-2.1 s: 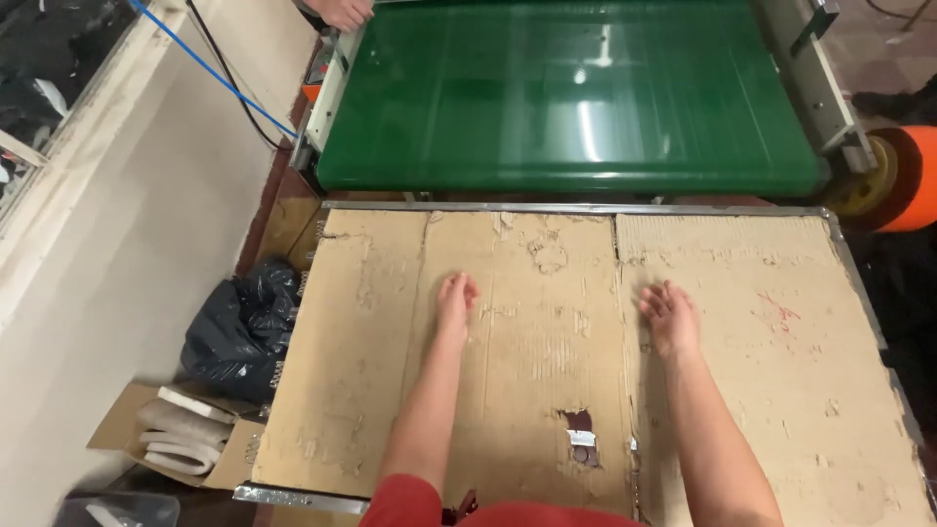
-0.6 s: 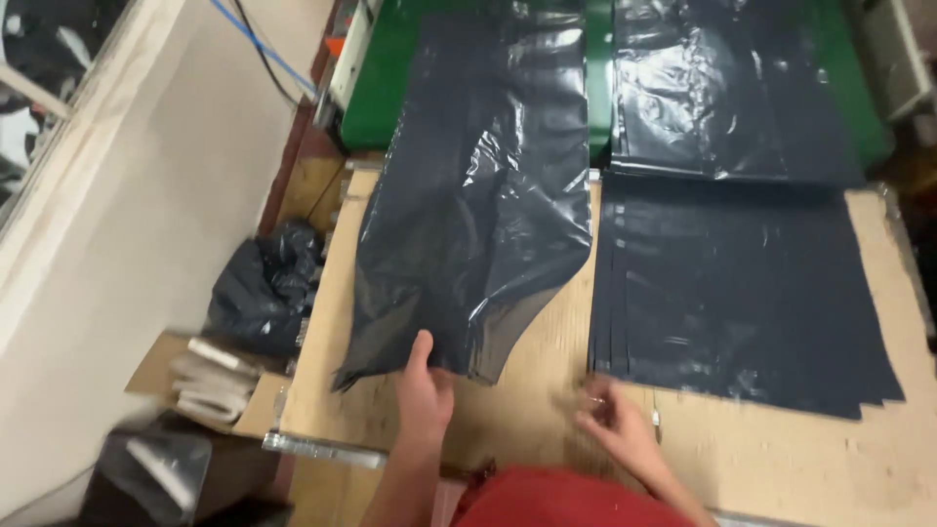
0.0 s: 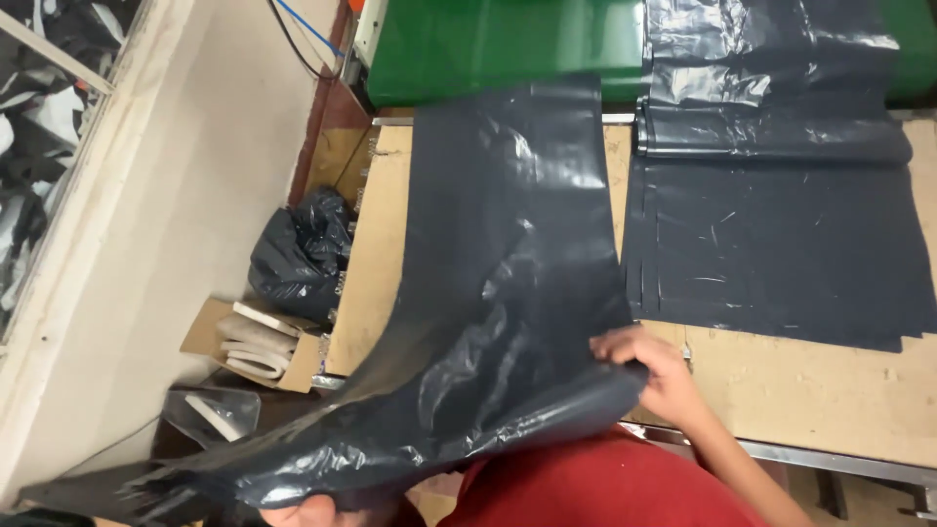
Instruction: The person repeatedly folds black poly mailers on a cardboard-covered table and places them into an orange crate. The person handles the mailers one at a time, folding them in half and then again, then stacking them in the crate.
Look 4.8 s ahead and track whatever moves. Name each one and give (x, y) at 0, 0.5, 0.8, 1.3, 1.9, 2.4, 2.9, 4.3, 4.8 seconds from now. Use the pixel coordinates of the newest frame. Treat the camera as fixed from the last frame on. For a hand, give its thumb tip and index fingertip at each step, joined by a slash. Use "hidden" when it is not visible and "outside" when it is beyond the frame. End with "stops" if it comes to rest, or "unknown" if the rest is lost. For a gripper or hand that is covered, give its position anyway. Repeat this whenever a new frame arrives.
black poly mailer: (476, 329) (529, 225) (530, 227) (523, 249) (519, 258) (517, 268) (516, 297) (540, 307) (499, 298)
left hand: (351, 475)/(312, 457) (426, 269)/(395, 263) (417, 320)/(409, 330) (407, 341)/(397, 344) (422, 296)/(401, 287) (544, 250)/(538, 226) (388, 226)/(435, 233) (465, 274)/(465, 284) (465, 258)/(457, 243)
right hand: (598, 378)/(608, 372) (614, 243)/(628, 244) (624, 309)/(635, 307) (614, 301)/(625, 310) (617, 263)/(636, 254) (582, 153)/(592, 131) (597, 306)/(588, 304) (556, 346)/(548, 349) (641, 353)/(643, 347)

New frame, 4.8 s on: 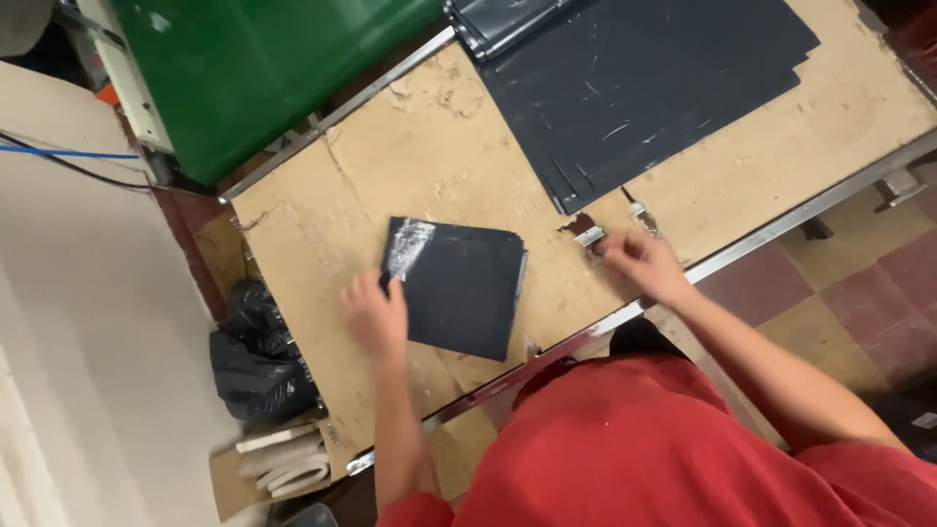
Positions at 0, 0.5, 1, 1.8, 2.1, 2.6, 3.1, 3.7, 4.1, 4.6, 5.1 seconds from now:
black poly mailer: (630, 81) (630, 81) (630, 81) (630, 81) (630, 81) outside (718, 26) (843, 228) (685, 107) (653, 102) (667, 98)
left hand: (395, 282)/(377, 276) (578, 175)/(570, 179) (574, 176)/(574, 174) (553, 174)/(545, 180) (567, 183)/(556, 188) (626, 177)/(599, 154) (625, 246)/(646, 217) (781, 409)/(824, 435) (518, 106)/(574, 93) (567, 215)/(599, 217) (633, 254)/(623, 239)
right hand: (602, 254)/(601, 246) (599, 174)/(608, 168) (600, 163)/(605, 159) (577, 193)/(583, 192) (705, 80)/(723, 55) (735, 32)/(752, 13) outside outside outside outside outside

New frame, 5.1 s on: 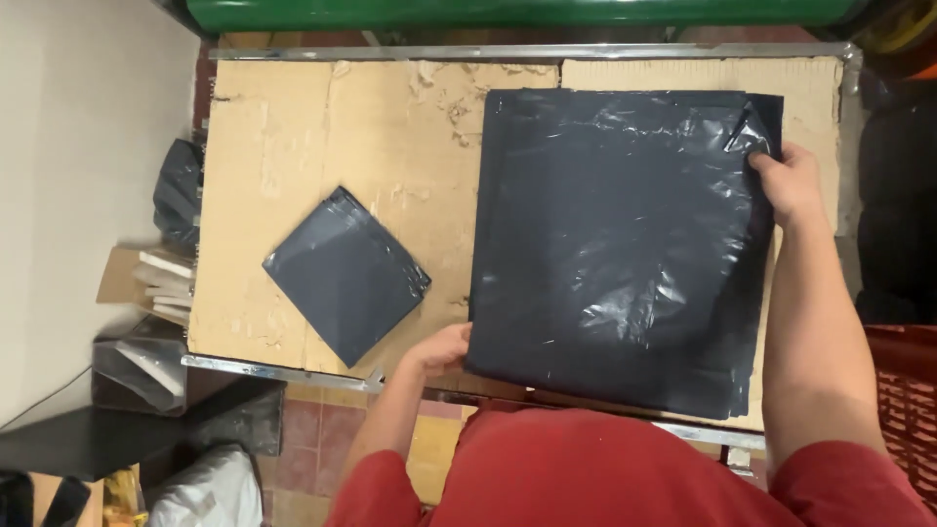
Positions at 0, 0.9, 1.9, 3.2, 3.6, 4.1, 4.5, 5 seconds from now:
black poly mailer: (622, 249) (616, 241) (614, 323) (652, 365) (673, 348) (671, 381) (423, 319) (344, 280)
left hand: (491, 357)/(503, 333) (473, 349)/(474, 344) (514, 274)/(550, 269) (617, 283)/(608, 325) (619, 292)/(588, 286) (627, 336)/(615, 330) (349, 324)/(321, 313) (304, 240)/(287, 228)
right hand: (755, 158)/(751, 156) (743, 112)/(758, 125) (748, 351)/(733, 336) (636, 414)/(625, 408) (682, 390)/(656, 385) (684, 387)/(677, 382) (479, 328)/(497, 295) (373, 311)/(384, 309)

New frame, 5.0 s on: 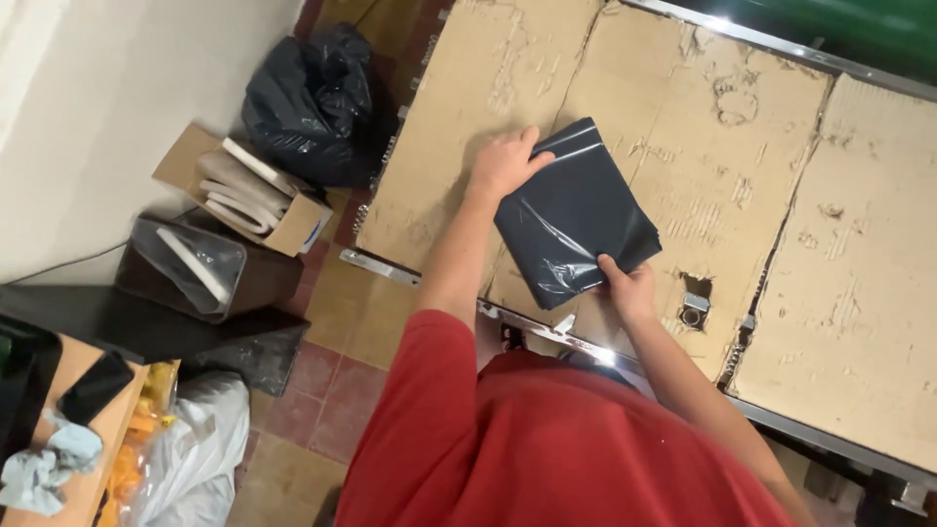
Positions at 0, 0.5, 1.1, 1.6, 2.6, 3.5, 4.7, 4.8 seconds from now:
black poly mailer: (559, 220) (599, 240) (902, 307) outside hidden hidden hidden hidden
black poly mailer: (575, 212) (616, 238) outside outside outside hidden hidden hidden
black poly mailer: hidden hidden hidden hidden hidden outside (615, 242) (620, 149)
left hand: (551, 159)/(530, 142) (637, 197)/(631, 169) outside outside (703, 172)/(701, 179) outside (539, 153)/(501, 186) (589, 34)/(571, 46)
right hand: (604, 252)/(608, 254) (649, 230)/(696, 185) outside outside unknown

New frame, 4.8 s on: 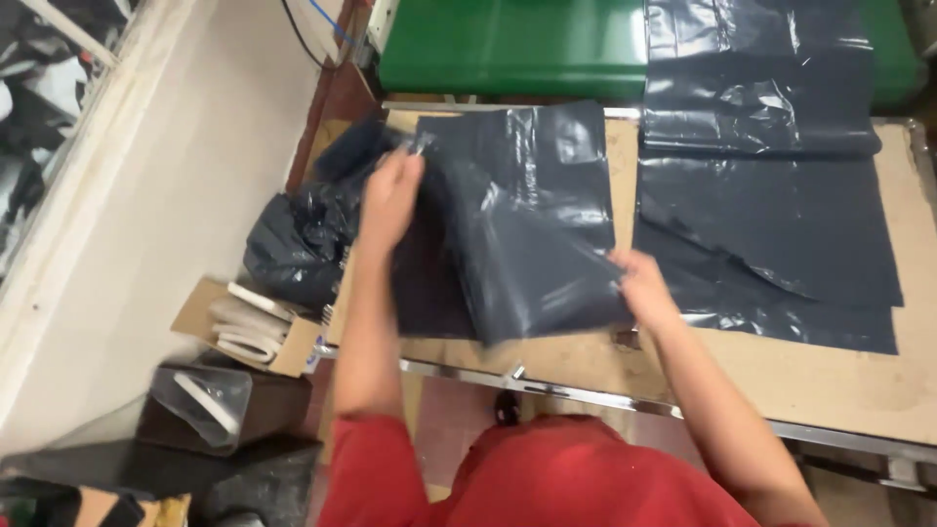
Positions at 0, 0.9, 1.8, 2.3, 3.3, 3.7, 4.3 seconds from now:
black poly mailer: (498, 227) (499, 210) (516, 197) (513, 192) (502, 247) (497, 251) (513, 267)
left hand: (413, 164)/(415, 171) (408, 289)/(395, 294) (515, 222)/(498, 192) (530, 192)/(528, 180) (491, 219)/(483, 190) (461, 266)/(437, 233) (451, 352)/(444, 346)
right hand: (601, 273)/(605, 266) (593, 271)/(609, 274) (596, 157)/(606, 157) (571, 107)/(578, 101) (481, 237)/(502, 197) (533, 235)/(558, 198) (460, 360)/(461, 310)

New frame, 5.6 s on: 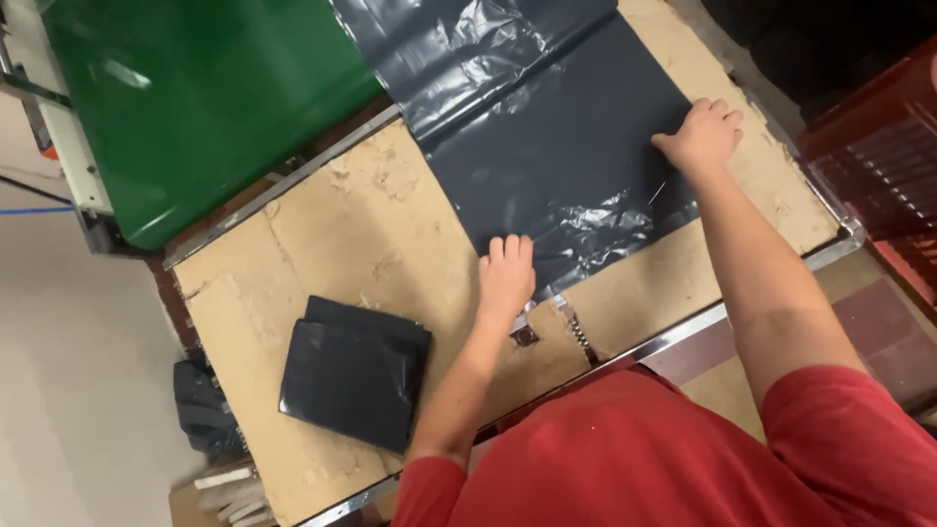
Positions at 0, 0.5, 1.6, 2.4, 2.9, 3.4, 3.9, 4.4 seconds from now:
black poly mailer: (534, 132) (522, 125) (571, 242) (529, 190) (525, 182) (563, 230) stops
left hand: (518, 266)/(523, 247) (533, 316)/(511, 263) (528, 399)/(524, 387) (410, 158)/(387, 161) (557, 159)/(531, 133) (482, 223)/(476, 220) (477, 320)/(454, 292) (474, 331)/(479, 321)
right hand: (651, 137)/(702, 112) (646, 102)/(665, 77) (826, 191)/(802, 190) (579, 57)/(593, 35) (558, 56)/(575, 21) (661, 154)/(660, 145) (691, 190)/(660, 177) (694, 204)/(680, 201)

